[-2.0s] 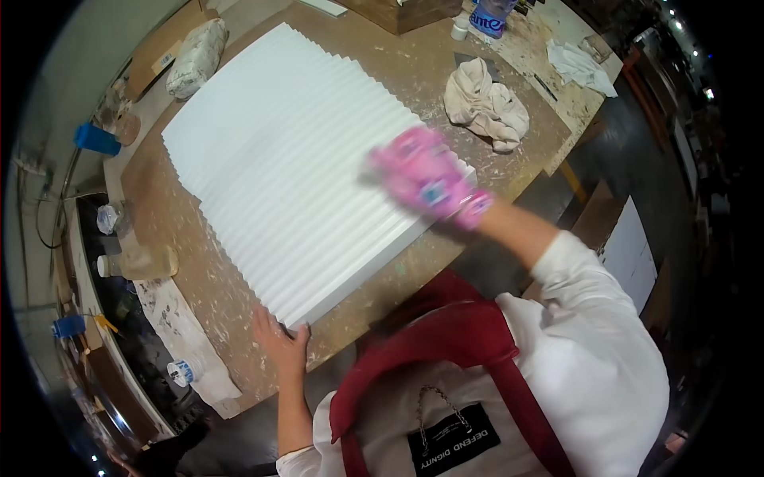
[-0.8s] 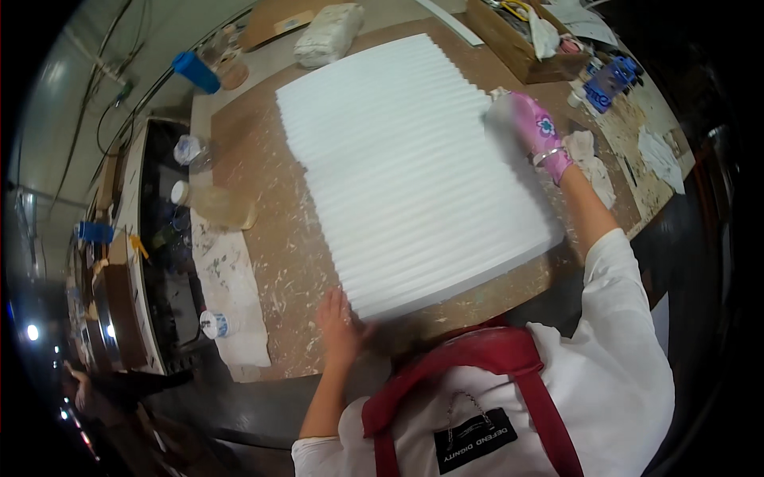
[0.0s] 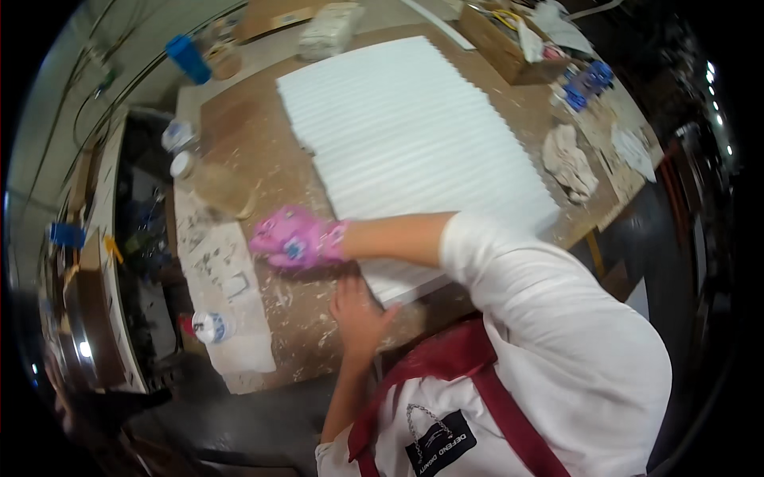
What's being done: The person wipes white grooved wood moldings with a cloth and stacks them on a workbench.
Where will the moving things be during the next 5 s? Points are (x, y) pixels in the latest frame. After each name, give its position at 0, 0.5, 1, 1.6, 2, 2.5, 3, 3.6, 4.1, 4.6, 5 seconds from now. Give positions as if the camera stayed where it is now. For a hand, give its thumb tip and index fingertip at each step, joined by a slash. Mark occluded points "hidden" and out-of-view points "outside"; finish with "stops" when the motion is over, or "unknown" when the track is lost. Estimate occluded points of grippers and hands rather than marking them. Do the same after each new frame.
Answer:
cream wiping cloth: (569, 163) (553, 163) (495, 194) (579, 192) (492, 201) (486, 209) (555, 173) (571, 177) (569, 168) (477, 178) (415, 249)
left hand: (393, 306)/(359, 277) (365, 315)/(338, 290) (366, 308)/(323, 286) (369, 307)/(330, 283) (366, 312)/(328, 287) (369, 309)/(330, 285) (386, 305)/(337, 276) (418, 289)/(386, 244) (416, 289)/(384, 246) (488, 179)/(465, 160) (445, 281)/(430, 246)
right hand: (270, 259)/(266, 245) (556, 164)/(563, 145) (506, 213)/(495, 191) (581, 203)/(575, 187) (472, 244)/(457, 228) (464, 232)/(464, 220) (558, 151)/(552, 139) (561, 184)/(557, 175) (573, 170)/(568, 157) (565, 203)/(534, 163) (498, 222)/(490, 195)

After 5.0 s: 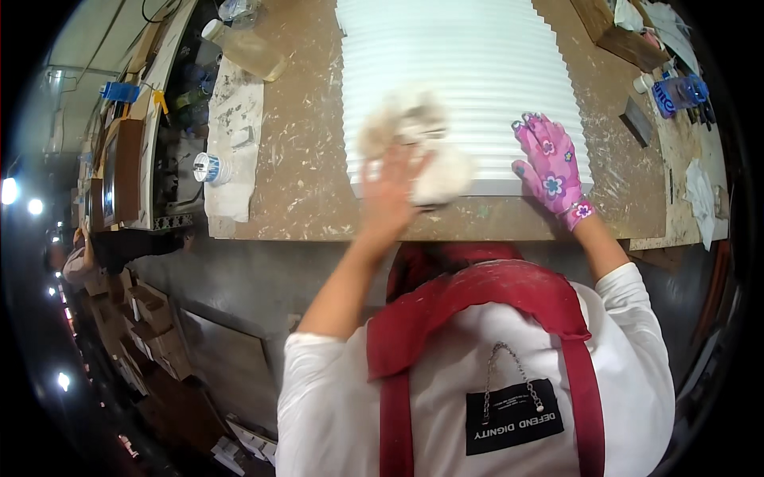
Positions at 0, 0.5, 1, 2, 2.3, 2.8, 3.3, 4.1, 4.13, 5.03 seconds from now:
cream wiping cloth: (415, 149) (432, 189) (434, 141) (368, 124) (405, 107) (318, 124) (321, 114) (353, 77) (360, 79) (300, 45)
left hand: (437, 198)/(431, 151) (456, 200)/(477, 169) (488, 170)/(474, 110) (366, 122)/(360, 105) (421, 109)/(429, 80) (315, 123)/(319, 107) (339, 115)/(339, 96) (363, 71)/(351, 57) (371, 73)/(361, 58) (281, 28)/(290, 30)
right hand: (520, 163)/(521, 128) (516, 159)/(517, 125) (519, 161)/(524, 124) (529, 133)/(538, 101) (526, 132)/(534, 100) unknown

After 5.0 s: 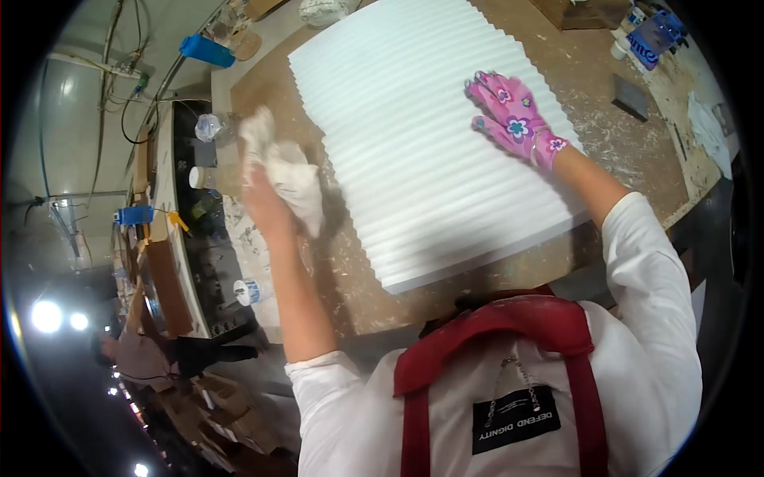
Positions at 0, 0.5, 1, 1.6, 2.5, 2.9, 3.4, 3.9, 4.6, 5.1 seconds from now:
cream wiping cloth: (286, 173) (390, 86) (595, 90) (536, 49) (435, 85) (526, 17) (418, 90) (304, 100) (292, 83) (314, 98)
left hand: (261, 166)/(271, 158) (351, 145)/(334, 123) (370, 151)/(354, 128) (358, 142)/(341, 117) (350, 131)/(335, 111) (413, 91)/(382, 61) (438, 79)/(418, 55) (319, 112)/(313, 100) (307, 87)/(301, 80) (326, 102)/(316, 87)
right hand: (470, 123)/(467, 84) (405, 120)/(393, 83) (580, 94)/(569, 77) (533, 80)/(528, 70) (443, 86)/(433, 80) (525, 17)/(523, 3) (494, 60)/(485, 35) (478, 69)/(475, 42) (474, 51)/(470, 23) (457, 45)/(455, 22)

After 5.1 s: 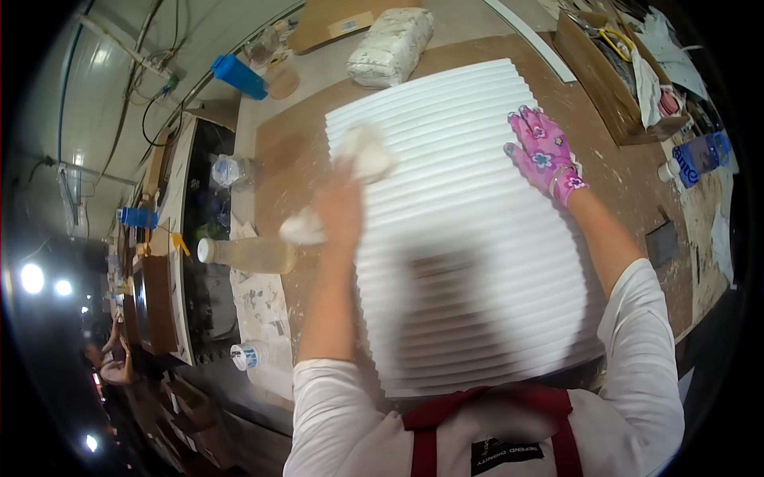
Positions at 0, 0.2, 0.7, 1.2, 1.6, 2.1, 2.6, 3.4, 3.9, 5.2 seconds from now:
cream wiping cloth: (350, 173) (322, 128) (343, 122) (322, 119) (346, 107) (498, 113) (371, 105) (532, 60) (554, 64) (399, 125)
left hand: (362, 182)/(354, 161) (342, 139)/(332, 126) (346, 134)/(339, 118) (312, 135)/(315, 124) (339, 124)/(340, 117) (444, 111)/(449, 111) (354, 120)/(348, 106) unknown
right hand: (515, 148)/(518, 118) (513, 147)/(517, 117) (517, 148)/(520, 119) (515, 149)/(518, 119) (514, 148)/(517, 118) (492, 105)/(485, 85) (391, 103)/(378, 96) (527, 70)/(519, 69) (535, 61)/(536, 63) (399, 120)/(408, 110)

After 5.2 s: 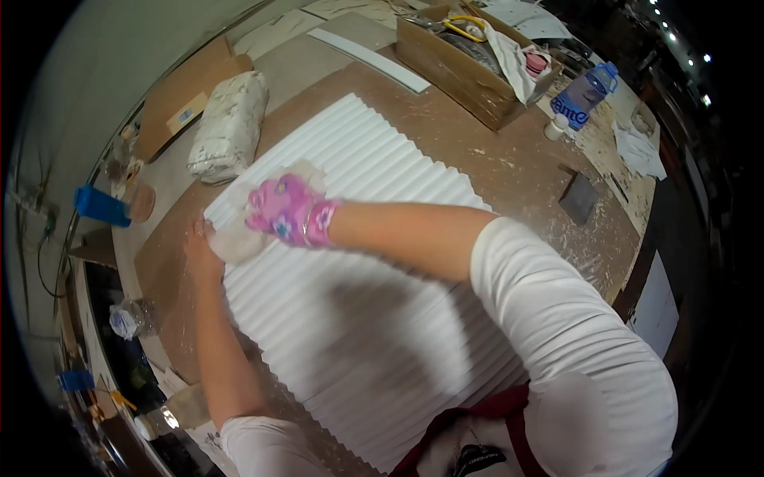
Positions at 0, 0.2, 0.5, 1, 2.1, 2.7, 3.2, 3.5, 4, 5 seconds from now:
cream wiping cloth: (260, 217) (360, 127) (411, 84) (303, 149) (172, 288) (183, 257) (208, 250) (257, 188) (193, 222) (530, 222)
left hand: (205, 227)/(198, 215) (209, 223)/(203, 211) (225, 209)/(203, 190) (297, 156)/(289, 133) (180, 274)/(175, 269) (190, 266)/(186, 260) (217, 277)/(208, 265) (274, 189)/(260, 178) (172, 233)/(142, 219) (278, 318)/(247, 294)
right hand: (257, 212)/(264, 196) (375, 135)/(368, 126) (423, 78)/(400, 66) (351, 148)/(346, 115) (347, 165)/(343, 131) (350, 165)/(344, 133) (349, 165)/(344, 132) (348, 165)/(342, 131) (330, 164)/(322, 122) (557, 228)/(552, 189)

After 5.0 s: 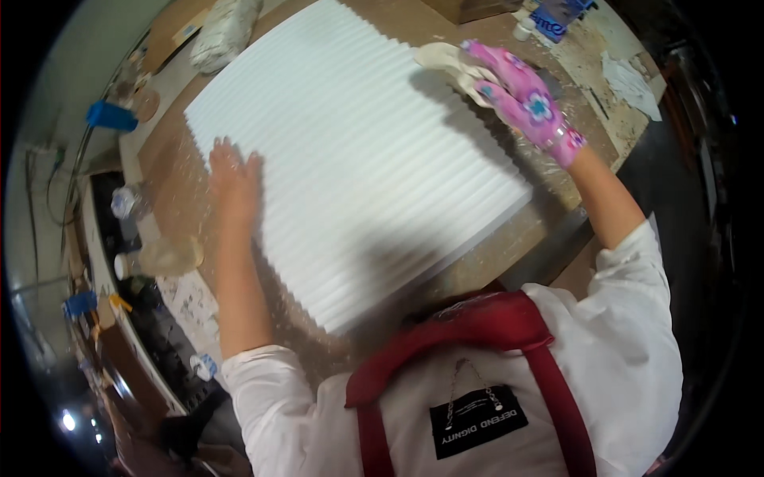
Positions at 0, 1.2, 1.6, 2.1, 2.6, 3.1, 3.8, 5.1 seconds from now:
cream wiping cloth: (460, 72) (415, 155) (520, 96) (513, 90) (513, 90) (513, 90) (281, 64) (347, 34)
bunch of white grooved wood moldings: (352, 161) (352, 161) (352, 161) (353, 145) (356, 143) (347, 157) stops
left hand: (251, 162)/(228, 142) (390, 293)/(358, 256) (370, 283)/(344, 248) (227, 89)/(209, 80) (266, 78)/(251, 79) (239, 97)/(229, 96) (244, 120)/(234, 111) (243, 115)/(237, 109)
right hand: (484, 75)/(474, 40) (439, 181)/(428, 169) (540, 100)/(535, 67) (450, 279)/(445, 274) (429, 266)/(426, 265) (500, 186)/(494, 173) (294, 99)/(292, 87) (333, 52)/(339, 50)

